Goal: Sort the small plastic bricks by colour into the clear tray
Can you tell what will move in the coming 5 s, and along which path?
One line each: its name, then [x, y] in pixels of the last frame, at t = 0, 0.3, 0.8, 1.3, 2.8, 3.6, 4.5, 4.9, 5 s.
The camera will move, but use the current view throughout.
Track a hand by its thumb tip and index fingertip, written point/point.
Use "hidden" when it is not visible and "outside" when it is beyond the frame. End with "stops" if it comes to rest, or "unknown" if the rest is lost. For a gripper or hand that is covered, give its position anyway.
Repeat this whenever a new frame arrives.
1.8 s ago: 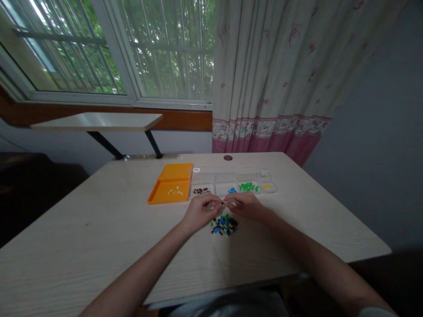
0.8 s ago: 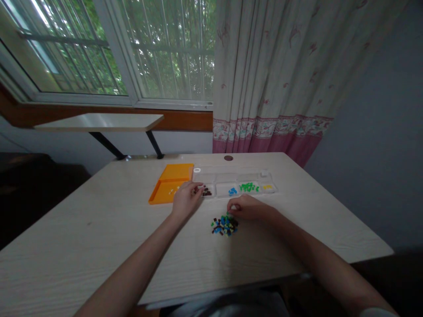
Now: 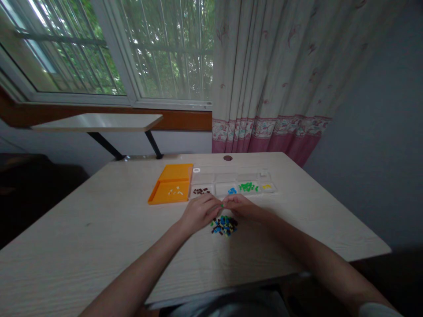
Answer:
small green brick: [223, 207] [220, 204] [231, 191] [242, 186] hidden hidden hidden hidden hidden
small green brick: hidden hidden hidden hidden [225, 200] [248, 179] hidden hidden hidden
left hand: [219, 209]/[222, 206] [218, 206]/[219, 204] [215, 216]/[213, 217] [211, 225]/[209, 225] [217, 210]/[216, 209] [211, 220]/[216, 221] [217, 208]/[219, 210] [221, 208]/[221, 210] [221, 209]/[221, 209]
right hand: [222, 205]/[224, 209] [224, 206]/[223, 204] [232, 195]/[231, 195] [241, 187]/[238, 185] [227, 202]/[224, 200] [251, 181]/[248, 178] [228, 204]/[225, 204] [224, 206]/[224, 208] [224, 206]/[224, 208]

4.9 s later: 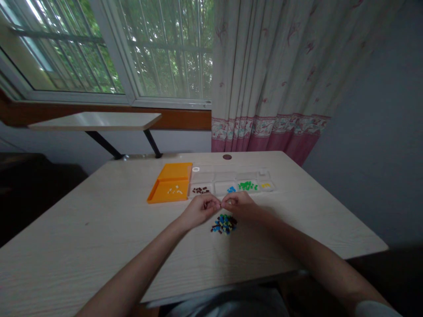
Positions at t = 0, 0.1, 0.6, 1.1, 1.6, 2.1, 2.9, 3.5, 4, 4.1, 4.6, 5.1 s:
small brown brick: [221, 205] [220, 205] [215, 196] [200, 183] hidden hidden hidden hidden hidden hidden hidden hidden
small brown brick: hidden hidden hidden hidden hidden hidden [223, 207] [215, 198] [205, 187] [200, 186] hidden hidden
left hand: [220, 207]/[220, 208] [220, 207]/[220, 208] [213, 199]/[215, 197] [200, 186]/[201, 184] [197, 189]/[196, 188] [214, 205]/[216, 206] [220, 211]/[222, 208] [214, 201]/[215, 198] [204, 191]/[204, 189] [199, 188]/[199, 187] [197, 192]/[200, 189] [223, 208]/[223, 207]
right hand: [223, 205]/[223, 207] [223, 204]/[223, 206] [230, 215]/[232, 212] [239, 224]/[235, 221] [238, 223]/[234, 221] [237, 224]/[233, 221] [223, 207]/[225, 209] [238, 225]/[236, 219] [239, 224]/[237, 221] [240, 224]/[238, 220] [236, 214]/[234, 213] [224, 207]/[223, 206]

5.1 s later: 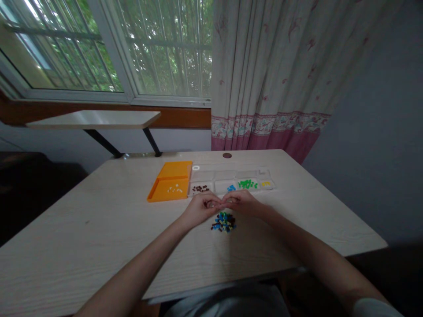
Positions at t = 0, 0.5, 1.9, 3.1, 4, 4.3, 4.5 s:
small brown brick: [222, 203] [222, 199] [209, 190] hidden hidden hidden hidden
small brown brick: hidden hidden hidden [223, 201] [214, 192] [198, 183] hidden
left hand: [223, 206]/[223, 205] [220, 202]/[220, 202] [206, 191]/[207, 191] [219, 204]/[221, 203] [210, 195]/[212, 194] [196, 185]/[196, 184] [193, 185]/[193, 185]
right hand: [224, 205]/[223, 204] [222, 200]/[221, 199] [239, 221]/[233, 219] [225, 200]/[226, 204] [235, 218]/[231, 214] stops

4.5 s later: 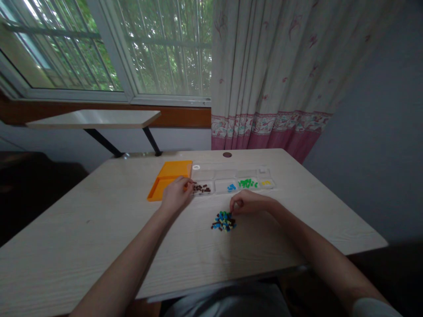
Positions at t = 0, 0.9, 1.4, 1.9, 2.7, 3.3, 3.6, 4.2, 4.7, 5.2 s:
small brown brick: hidden [221, 204] [216, 196] [206, 186] hidden hidden hidden hidden hidden hidden
small brown brick: hidden hidden hidden hidden [227, 205] [223, 203] [221, 202] [206, 185] hidden hidden
small blue brick: hidden hidden hidden hidden hidden hidden hidden hidden [232, 214] [222, 204]
left hand: [193, 185]/[193, 184] [219, 207]/[221, 205] [213, 198]/[215, 196] [205, 190]/[206, 187] [204, 194]/[206, 192] [220, 207]/[223, 204] [217, 204]/[220, 202] [202, 188]/[204, 186] [194, 189]/[197, 187] [218, 206]/[221, 203]
right hand: [234, 215]/[232, 213] [224, 206]/[224, 205] [233, 217]/[232, 213] [237, 218]/[235, 216] [229, 206]/[230, 206] [225, 206]/[227, 207] [229, 212]/[229, 209] [234, 218]/[230, 214] [236, 212]/[233, 210] [225, 206]/[225, 203]

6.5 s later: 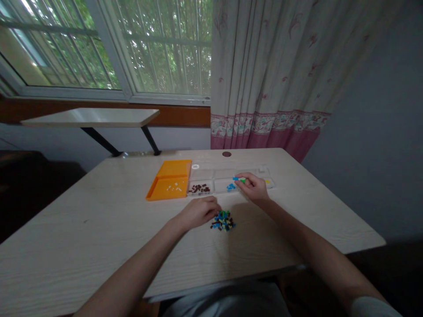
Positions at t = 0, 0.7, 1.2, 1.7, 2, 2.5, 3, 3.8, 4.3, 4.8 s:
small green brick: hidden [219, 202] [219, 201] [227, 189] [234, 181] [239, 176] hidden hidden hidden hidden
small brown brick: hidden hidden hidden hidden hidden hidden [216, 206] [219, 201] stops
left hand: [217, 211]/[221, 213] [215, 203]/[219, 201] [215, 203]/[218, 201] [214, 204]/[217, 202] [213, 214]/[218, 215] [210, 212]/[213, 216] [213, 208]/[214, 211] [220, 201]/[218, 205] stops
right hand: [236, 182]/[235, 178] [237, 183]/[234, 177] [221, 204]/[220, 199] [228, 193]/[226, 190] [236, 185]/[233, 181] [241, 181]/[238, 177] [248, 178]/[244, 174] [222, 203]/[219, 200] stops

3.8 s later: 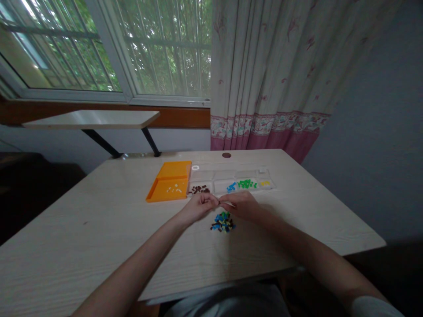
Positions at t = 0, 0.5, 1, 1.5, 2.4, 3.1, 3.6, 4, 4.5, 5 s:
small brown brick: [219, 203] [221, 199] [220, 201] [208, 187] hidden hidden hidden hidden hidden hidden
small green brick: hidden hidden hidden hidden [227, 206] [222, 204] [220, 203] [221, 204] [234, 185] [242, 176]
left hand: [220, 202]/[218, 206] [221, 203]/[220, 203] [218, 203]/[219, 204] [205, 191]/[207, 189] [197, 189]/[198, 188] [221, 206]/[221, 206] [221, 205]/[220, 205] [221, 204]/[220, 206] [217, 215]/[218, 215] [216, 214]/[217, 214]
right hand: [222, 205]/[219, 201] [225, 202]/[221, 200] [224, 204]/[222, 200] [234, 212]/[227, 212] [231, 205]/[227, 204] [225, 204]/[220, 203] [223, 206]/[219, 202] [223, 205]/[220, 202] [235, 186]/[234, 183] [244, 179]/[242, 176]

